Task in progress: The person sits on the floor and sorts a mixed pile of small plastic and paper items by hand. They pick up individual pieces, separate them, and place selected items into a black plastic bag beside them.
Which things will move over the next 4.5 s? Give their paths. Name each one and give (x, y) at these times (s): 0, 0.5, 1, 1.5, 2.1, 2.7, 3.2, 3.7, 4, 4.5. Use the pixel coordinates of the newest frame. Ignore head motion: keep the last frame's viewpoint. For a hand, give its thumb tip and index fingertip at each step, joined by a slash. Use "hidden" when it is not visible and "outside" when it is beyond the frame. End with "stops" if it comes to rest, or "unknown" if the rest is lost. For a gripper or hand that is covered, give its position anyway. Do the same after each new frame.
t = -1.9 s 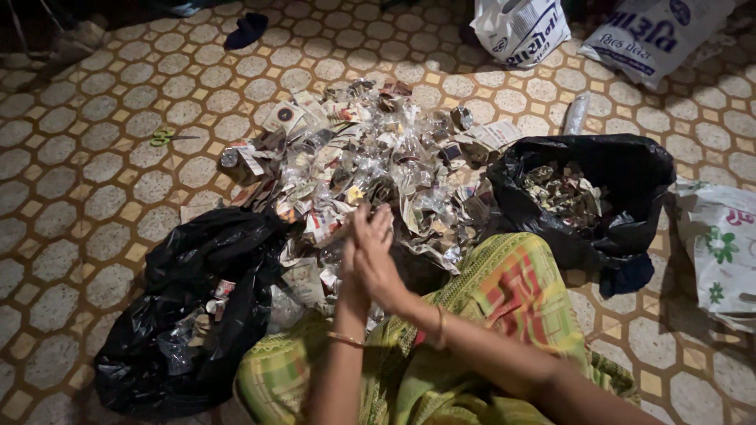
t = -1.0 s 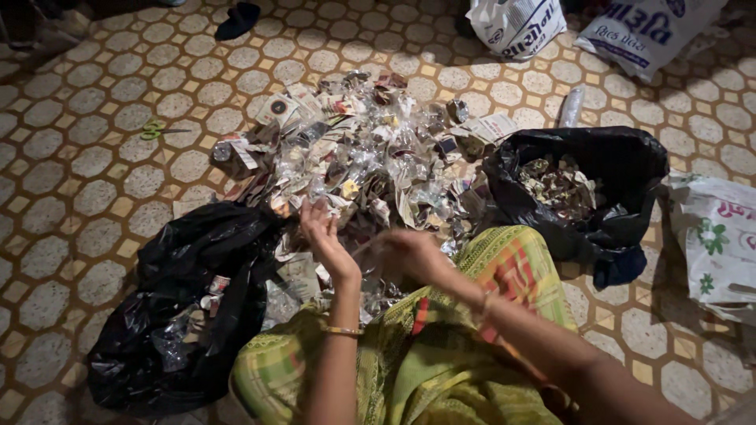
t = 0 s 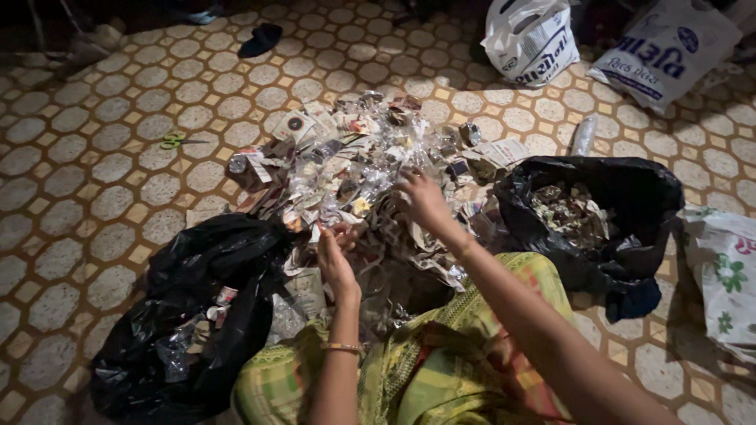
greyish newspaper scrap: (402, 198) (390, 205) (392, 193) (402, 217) (351, 258) hidden hidden hidden hidden hidden
left hand: (324, 232)/(343, 226) (343, 226)/(353, 221) (373, 232)/(336, 213) (372, 235)/(370, 233) (315, 240)/(326, 238) (330, 244)/(356, 223) (355, 239)/(379, 224) (344, 248)/(357, 221) (326, 246)/(340, 221) (326, 252)/(309, 217)
right hand: (397, 202)/(397, 186) (399, 187)/(402, 181) (416, 170)/(420, 166) (436, 173)/(440, 175) (353, 252)/(357, 250) (343, 243)/(338, 217) (357, 207)/(361, 178) (345, 259)/(345, 226) (342, 248)/(344, 218) (481, 202)/(478, 197)

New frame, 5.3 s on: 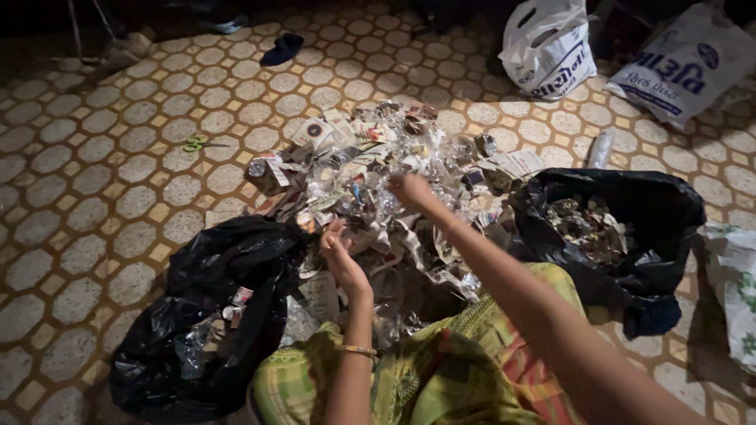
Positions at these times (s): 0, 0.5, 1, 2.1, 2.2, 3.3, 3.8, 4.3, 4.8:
newspaper scrap with red dots and blue patch: (359, 189) (369, 197) (378, 214) (426, 209) (413, 204) (387, 243) hidden hidden hidden
left hand: (330, 239)/(333, 223) (367, 227)/(355, 220) (357, 230)/(366, 225) (411, 246)/(399, 221) (393, 237)/(385, 214) (365, 234)/(385, 223) (381, 236)/(397, 227) (323, 249)/(328, 230) (393, 244)/(390, 248)
right hand: (387, 187)/(389, 185) (391, 195)/(383, 196) (408, 234)/(409, 220) (428, 228)/(423, 218) (435, 229)/(429, 216) (382, 222)/(364, 213) (383, 210)/(386, 181) (374, 274)/(362, 261) (525, 180)/(502, 195)

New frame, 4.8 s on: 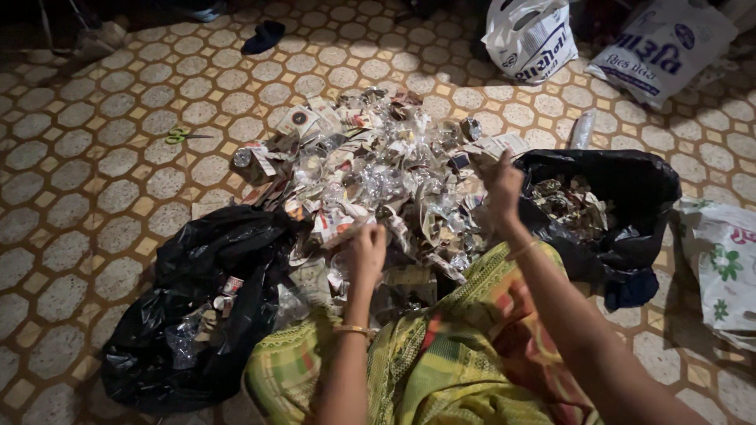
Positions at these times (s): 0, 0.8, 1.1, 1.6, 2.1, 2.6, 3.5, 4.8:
newspaper scrap with yellow patch: (408, 286) (429, 267) (415, 221) (392, 228) (381, 227) (367, 239) hidden (431, 200)
left hand: (380, 228)/(379, 232) (401, 270)/(398, 266) (383, 238)/(369, 232) (342, 225)/(356, 229) (377, 224)/(389, 227) (337, 220)/(343, 204) (356, 221)/(376, 209) (347, 236)/(324, 210)
right hand: (509, 159)/(487, 175) (507, 164)/(505, 160) (424, 232)/(420, 203) (417, 223)/(406, 219) (370, 218)/(373, 207) (375, 266)/(363, 253) (349, 227)/(346, 194) (426, 216)/(418, 229)

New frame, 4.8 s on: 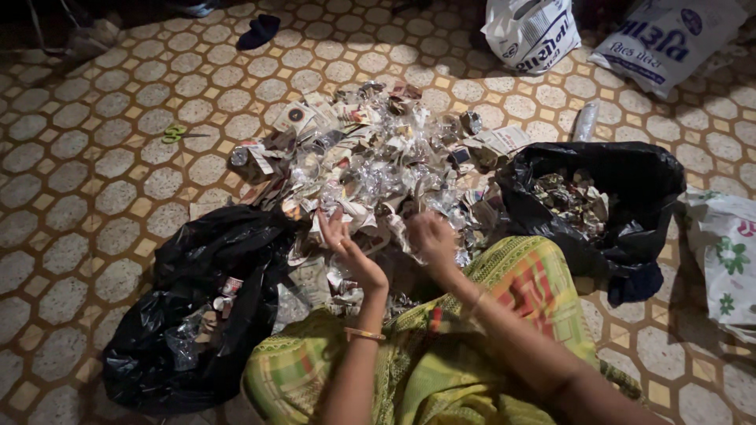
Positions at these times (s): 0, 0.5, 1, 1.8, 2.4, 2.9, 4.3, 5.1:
large newspaper piece with red picture: (424, 237) (424, 237) (428, 225) (420, 202) (362, 190) (348, 292) (381, 245) (369, 256)
left hand: (341, 240)/(318, 214) (348, 231)/(345, 215) (359, 228)/(360, 218) (384, 227)/(382, 219) (322, 228)/(324, 217) (353, 259)/(361, 253) (355, 231)/(369, 221) (340, 224)/(375, 220)
right hand: (422, 217)/(414, 230) (558, 163)/(553, 170) (419, 227)/(426, 210) (432, 207)/(426, 198) (454, 189)/(438, 195) (362, 295)/(369, 226) (387, 229)/(392, 220) (359, 262)/(351, 229)

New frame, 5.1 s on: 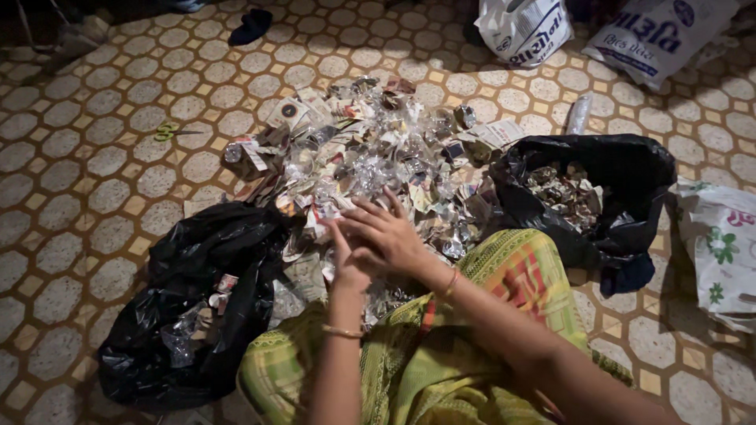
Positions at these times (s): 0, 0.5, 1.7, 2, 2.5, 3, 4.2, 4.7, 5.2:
large newspaper piece with red picture: (360, 246) (392, 211) hidden hidden hidden hidden hidden hidden hidden
folded paper scrap with dark blue patch: (452, 151) (452, 151) (455, 143) (449, 133) (395, 194) (402, 207) (397, 217) (383, 225) (365, 242)
left hand: (334, 218)/(370, 214) (338, 225)/(376, 196) (361, 206)/(380, 205) (377, 206)/(386, 205) (409, 230)/(394, 197) (392, 223)/(391, 219) (380, 224)/(377, 218) (367, 229)/(371, 222) (349, 230)/(357, 228)
right hand: (354, 256)/(346, 223) (396, 207)/(402, 216) (441, 149)/(449, 153) (460, 143)/(458, 144) (413, 216)/(413, 192) (417, 208)/(418, 211) (407, 218)/(411, 223) (387, 231)/(392, 224) (365, 263)/(360, 247)

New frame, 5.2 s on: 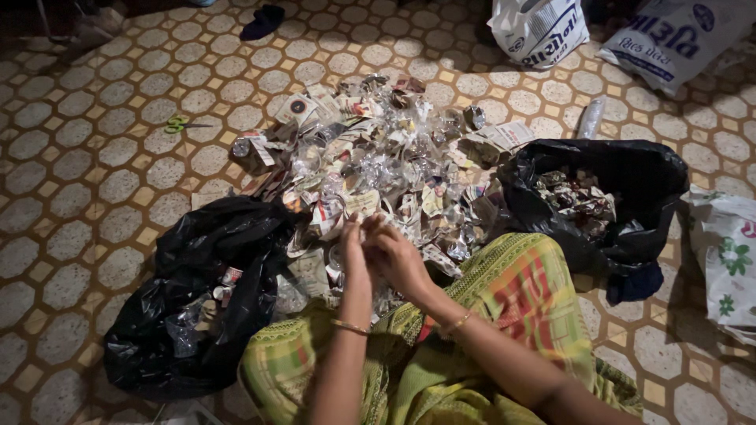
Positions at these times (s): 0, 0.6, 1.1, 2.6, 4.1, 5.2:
brownish folded newspaper scrap: hidden hidden hidden (383, 207) (398, 228) (398, 209)
left hand: (355, 224)/(363, 222) (337, 220)/(342, 207) (331, 211)/(342, 208) (371, 214)/(372, 203) (387, 224)/(393, 220) (389, 218)/(382, 211)
right hand: (370, 256)/(366, 240) (374, 273)/(364, 250) (495, 187)/(488, 177) (378, 218)/(388, 202) (412, 206)/(412, 202) (505, 165)/(490, 178)

